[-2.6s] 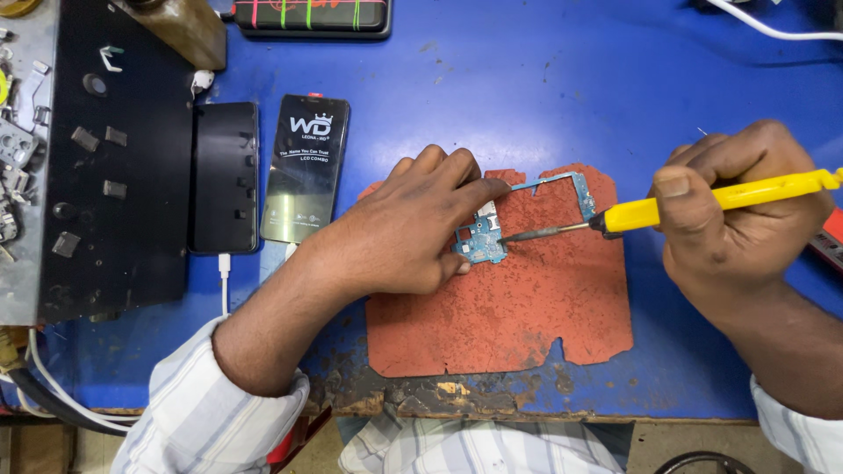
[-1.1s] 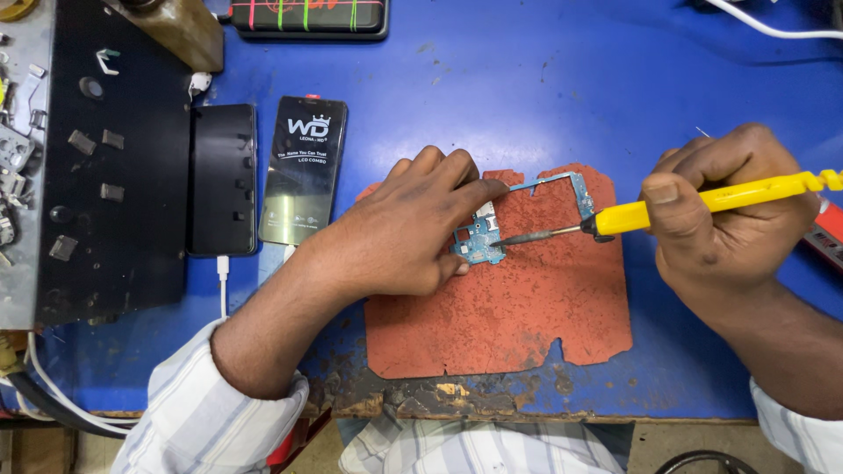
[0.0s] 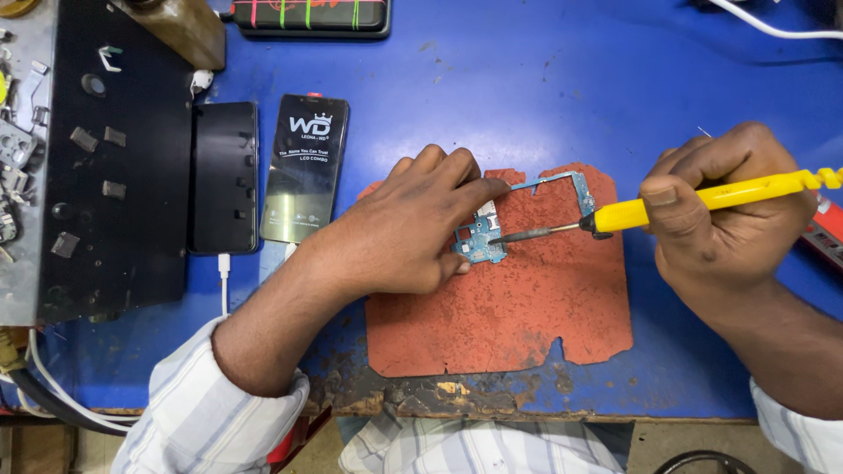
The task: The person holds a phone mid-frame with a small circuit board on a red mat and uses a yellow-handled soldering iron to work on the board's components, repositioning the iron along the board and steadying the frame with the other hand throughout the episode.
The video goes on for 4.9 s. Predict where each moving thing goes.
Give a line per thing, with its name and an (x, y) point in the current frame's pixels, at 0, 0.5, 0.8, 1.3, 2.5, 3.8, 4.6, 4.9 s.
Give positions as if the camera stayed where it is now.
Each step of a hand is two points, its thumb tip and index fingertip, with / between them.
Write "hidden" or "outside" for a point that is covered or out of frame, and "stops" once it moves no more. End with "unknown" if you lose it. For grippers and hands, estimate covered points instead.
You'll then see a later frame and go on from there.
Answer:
yellow-handled soldering iron: (631, 215) (630, 212) (630, 212) (628, 213) (626, 213) (664, 211) (665, 218) (664, 221)
blue phone circuit board with thin arm: (489, 229) (488, 230) (488, 230) (488, 229) (488, 229) (498, 222) (512, 238) (522, 243)
left hand: (457, 271)/(504, 186) (457, 272)/(502, 186) (458, 271)/(502, 186) (456, 271)/(501, 188) (457, 271)/(503, 187) (467, 248)/(520, 167) (479, 245)/(544, 166) (485, 239)/(552, 171)
right hand: (654, 181)/(689, 191) (653, 179)/(692, 188) (650, 182)/(688, 192) (647, 183)/(687, 189) (646, 188)/(685, 187) (715, 174)/(732, 178) (712, 186)/(726, 188) (713, 193)/(722, 195)

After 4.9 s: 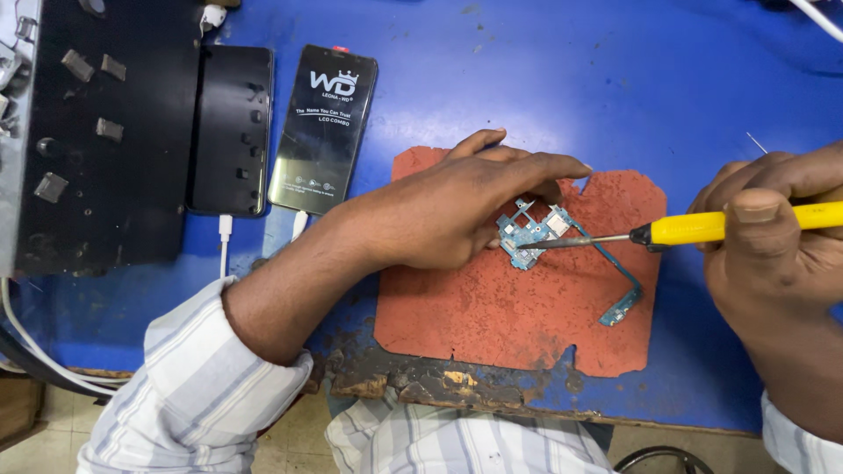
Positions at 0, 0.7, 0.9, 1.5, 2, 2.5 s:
left hand: (498, 227)/(582, 163) (493, 242)/(569, 173) (498, 248)/(571, 168) (490, 242)/(585, 159) (489, 235)/(582, 163) (484, 236)/(576, 164)
right hand: (754, 205)/(756, 207) (765, 200)/(760, 208) (769, 203)/(764, 210) (764, 200)/(762, 210) (753, 207)/(759, 214) (728, 207)/(750, 205)

